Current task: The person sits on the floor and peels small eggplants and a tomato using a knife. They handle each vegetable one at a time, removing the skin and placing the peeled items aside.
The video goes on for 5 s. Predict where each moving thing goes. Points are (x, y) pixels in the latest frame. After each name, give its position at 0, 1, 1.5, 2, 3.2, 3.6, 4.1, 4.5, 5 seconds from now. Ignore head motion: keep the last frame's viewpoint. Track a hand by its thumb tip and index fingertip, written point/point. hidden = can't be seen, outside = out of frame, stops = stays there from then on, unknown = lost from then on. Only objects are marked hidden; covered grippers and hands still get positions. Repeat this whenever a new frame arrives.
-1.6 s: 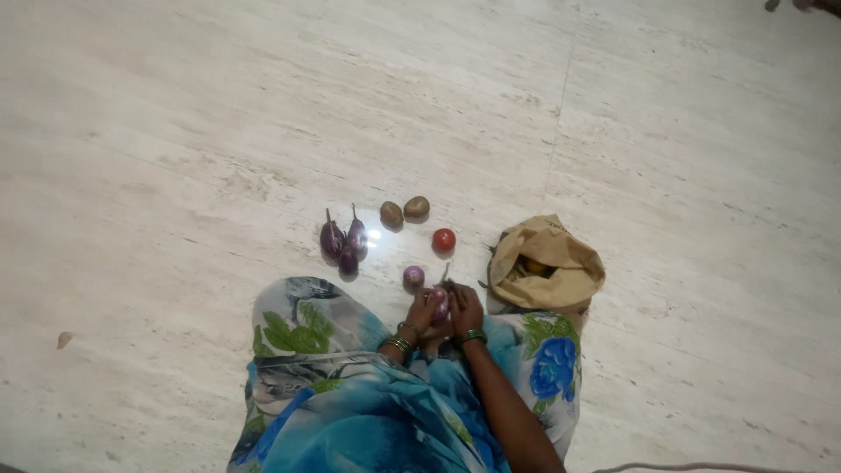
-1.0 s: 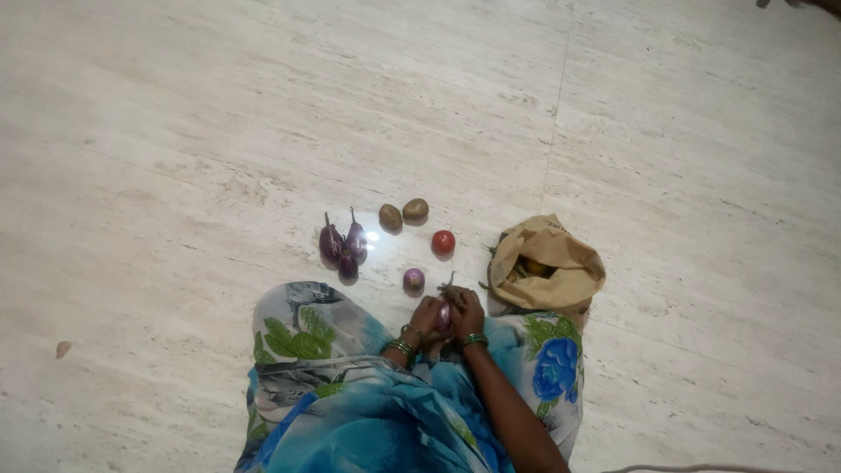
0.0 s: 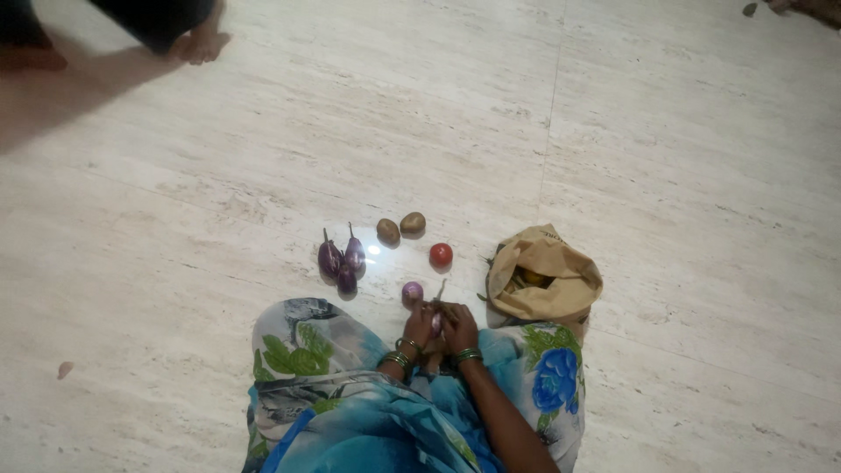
small purple eggplant with stem: (436, 319) (412, 307) (435, 312) (448, 318) (456, 325) (435, 317) (417, 311) (437, 316) (455, 331)
small dark knife: (443, 310) (426, 318) (445, 315) (462, 303) (468, 308) (445, 312) (428, 321) (447, 312) (468, 303)
left hand: (433, 301)/(429, 298) (403, 290)/(406, 291) (423, 289)/(433, 288) (447, 300)/(444, 298) (456, 306)/(453, 302) (430, 295)/(431, 292) (408, 293)/(413, 294) (429, 298)/(433, 298) (455, 311)/(453, 306)
right hand: (445, 315)/(445, 303) (433, 324)/(428, 312) (444, 319)/(444, 309) (459, 308)/(461, 299) (464, 309)/(465, 299) (446, 318)/(446, 306) (432, 329)/(430, 315) (450, 315)/(453, 307) (466, 307)/(469, 298)

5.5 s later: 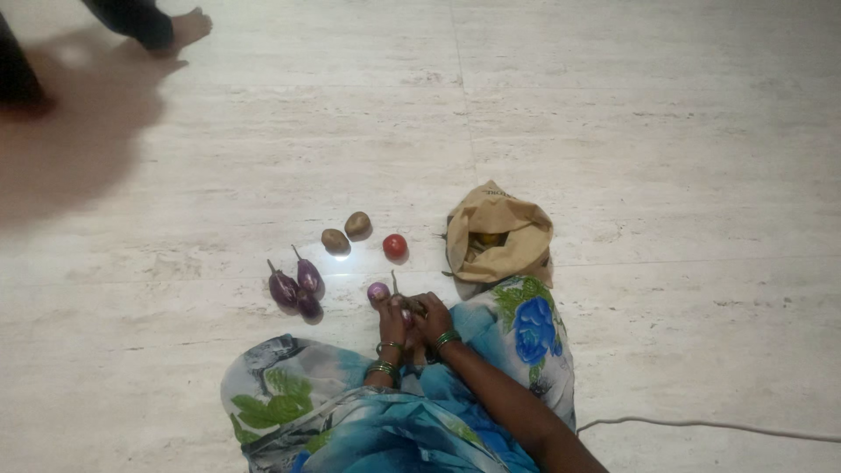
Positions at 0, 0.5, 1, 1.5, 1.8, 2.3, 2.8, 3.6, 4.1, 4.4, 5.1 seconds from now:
small purple eggplant with stem: (405, 313) (392, 325) (403, 318) (397, 311) (407, 314) (401, 311) (386, 313) (393, 308) (370, 310) (404, 304) (401, 303)
small dark knife: (410, 305) (403, 325) (410, 323) (405, 317) (415, 304) (410, 306) (396, 316) (402, 299) (383, 312) (415, 283) (410, 283)
left hand: (395, 297)/(396, 294) (382, 303)/(383, 305) (396, 301)/(406, 299) (391, 295)/(401, 296) (402, 296)/(390, 300) (395, 293)/(393, 287) (380, 297)/(384, 297) (385, 294)/(388, 288) (361, 290)/(377, 294) (401, 295)/(399, 286) (397, 294)/(396, 285)
right hand: (411, 310)/(413, 299) (407, 333)/(407, 319) (411, 334)/(415, 313) (409, 328)/(407, 309) (409, 299)/(414, 298) (407, 310)/(409, 304) (397, 323)/(394, 308) (399, 301)/(399, 293) (384, 320)/(378, 305) (408, 282)/(407, 279) (407, 283)/(405, 277)

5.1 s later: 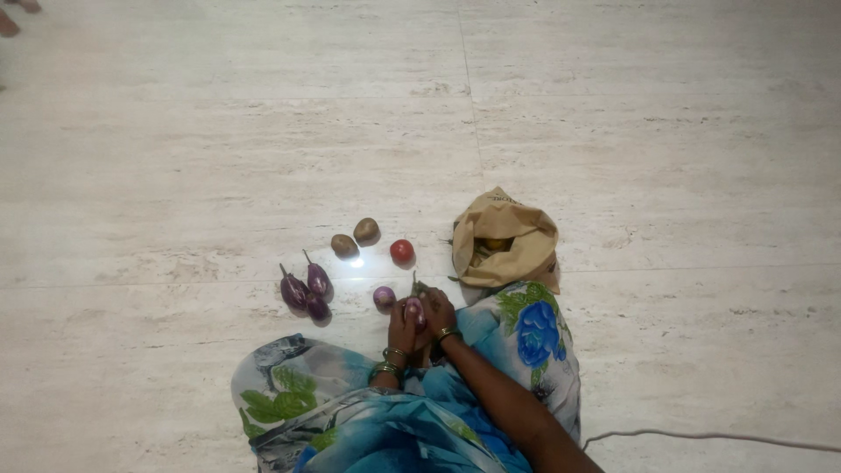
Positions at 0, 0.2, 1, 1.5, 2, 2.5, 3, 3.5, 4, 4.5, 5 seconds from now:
small purple eggplant with stem: (415, 313) (389, 310) (399, 304) (390, 306) (400, 305) (417, 308) (421, 306) (412, 302) (393, 304) (392, 304) (412, 307)
small dark knife: (424, 293) (400, 320) (411, 307) (403, 315) (410, 305) (423, 291) (433, 285) (423, 292) (404, 308) (401, 311) (420, 297)
left hand: (412, 304)/(410, 295) (376, 302)/(381, 300) (392, 294)/(396, 289) (380, 294)/(384, 293) (391, 293)/(395, 286) (411, 296)/(412, 289) (421, 299)/(415, 287) (410, 294)/(401, 284) (386, 291)/(385, 290) (385, 293)/(387, 292) (402, 293)/(402, 288)
right hand: (422, 294)/(420, 287) (400, 324)/(396, 311) (409, 306)/(409, 297) (406, 321)/(399, 309) (412, 311)/(408, 296) (423, 293)/(423, 287) (429, 287)/(428, 283) (423, 295)/(423, 286) (412, 316)/(406, 301) (407, 318)/(401, 306) (421, 303)/(417, 291)

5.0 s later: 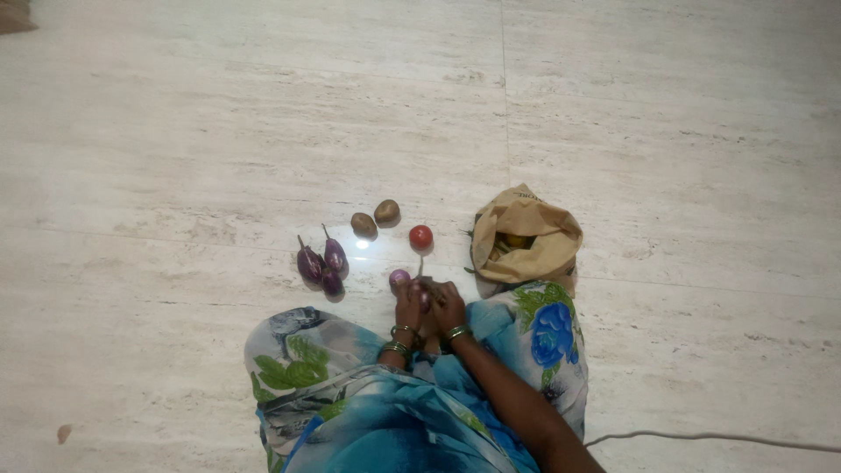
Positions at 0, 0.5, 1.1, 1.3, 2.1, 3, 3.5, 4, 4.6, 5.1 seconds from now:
small purple eggplant with stem: (423, 297) (435, 298) (437, 302) (417, 297) (402, 292) (433, 299) (418, 300) (399, 295) (401, 295) (425, 303)
small dark knife: (432, 288) (445, 277) (450, 278) (425, 293) (415, 302) (444, 282) (426, 298) (413, 307) (412, 308) (432, 291)
left hand: (415, 282)/(414, 277) (434, 292)/(428, 280) (438, 296)/(432, 283) (409, 284)/(410, 276) (400, 282)/(398, 280) (427, 289)/(428, 280) (410, 285)/(410, 282) (392, 280)/(404, 282) (390, 282)/(398, 285) (415, 284)/(422, 283)
right hand: (433, 295)/(430, 282) (443, 282)/(445, 279) (445, 281)/(448, 277) (428, 300)/(427, 291) (421, 310)/(415, 297) (441, 287)/(444, 282) (428, 306)/(425, 293) (422, 314)/(415, 300) (416, 317)/(413, 302) (434, 298)/(433, 288)

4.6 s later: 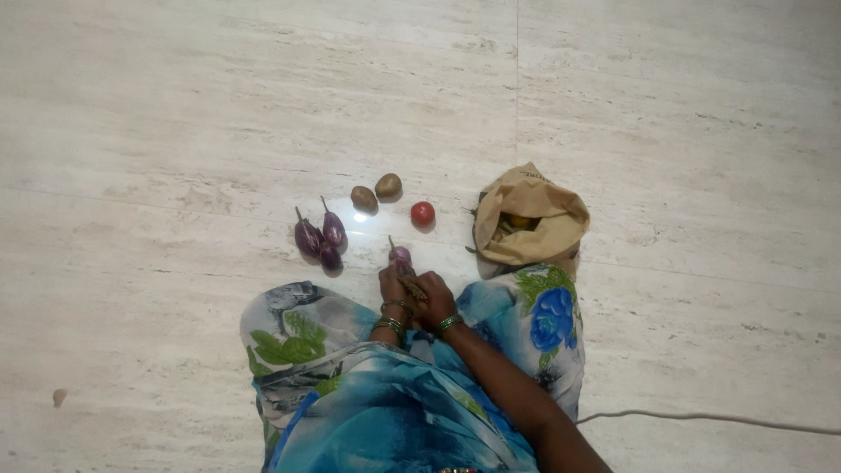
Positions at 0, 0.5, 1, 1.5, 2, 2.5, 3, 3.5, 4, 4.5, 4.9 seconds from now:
small purple eggplant with stem: (401, 272) (425, 282) (440, 289) (426, 284) (411, 275) (418, 280) (437, 285) (432, 281) (410, 271) (404, 270) (435, 283)
small dark knife: (413, 286) (433, 270) (449, 263) (434, 273) (416, 291) (427, 276) (449, 264) (441, 268) (420, 284) (420, 283) (445, 261)
left hand: (390, 259)/(398, 262) (416, 262)/(423, 261) (434, 269)/(441, 272) (422, 261)/(425, 261) (399, 256)/(413, 265) (408, 262)/(419, 263) (426, 267)/(435, 268) (423, 265)/(430, 262) (399, 258)/(410, 260) (396, 255)/(411, 259) (427, 266)/(432, 264)
right hand: (417, 296)/(413, 280) (435, 277)/(435, 266) (448, 273)/(450, 262) (438, 284)/(434, 270) (424, 299)/(414, 282) (435, 287)/(430, 274) (446, 272)/(448, 263) (444, 278)/(445, 267) (423, 292)/(418, 280) (425, 289)/(420, 275) (444, 271)/(446, 261)

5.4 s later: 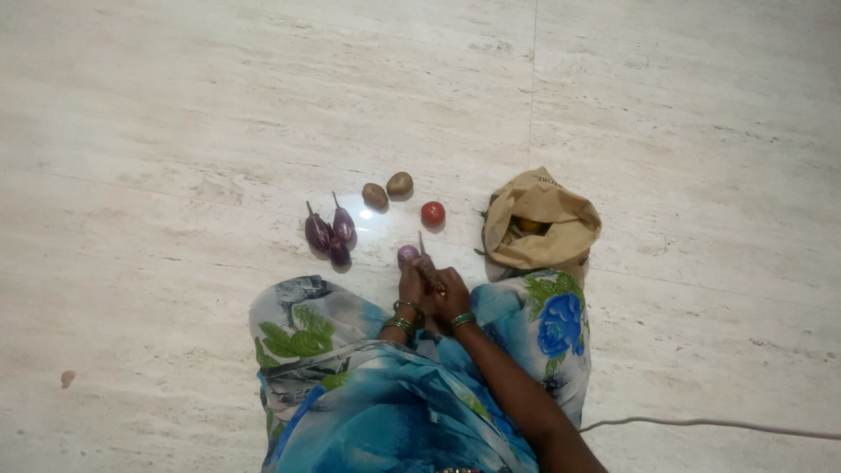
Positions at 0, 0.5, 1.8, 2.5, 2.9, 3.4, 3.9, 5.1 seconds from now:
small purple eggplant with stem: (424, 271) (413, 269) (411, 269) (425, 277) (411, 270) (418, 274) (433, 279) (440, 279)
small dark knife: (431, 277) (428, 276) (423, 280) (435, 271) (424, 279) (431, 277) (444, 265) (454, 258)
left hand: (409, 251)/(425, 252) (400, 250)/(410, 248) (402, 253)/(407, 257) (417, 257)/(418, 255) (402, 256)/(410, 259) (406, 254)/(416, 259) (425, 261)/(426, 260) (438, 261)/(438, 260)
right hand: (434, 287)/(429, 272) (434, 284)/(430, 270) (430, 289)/(426, 274) (437, 282)/(436, 268) (431, 286)/(429, 274) (435, 285)/(434, 274) (443, 270)/(447, 263) (451, 265)/(452, 256)

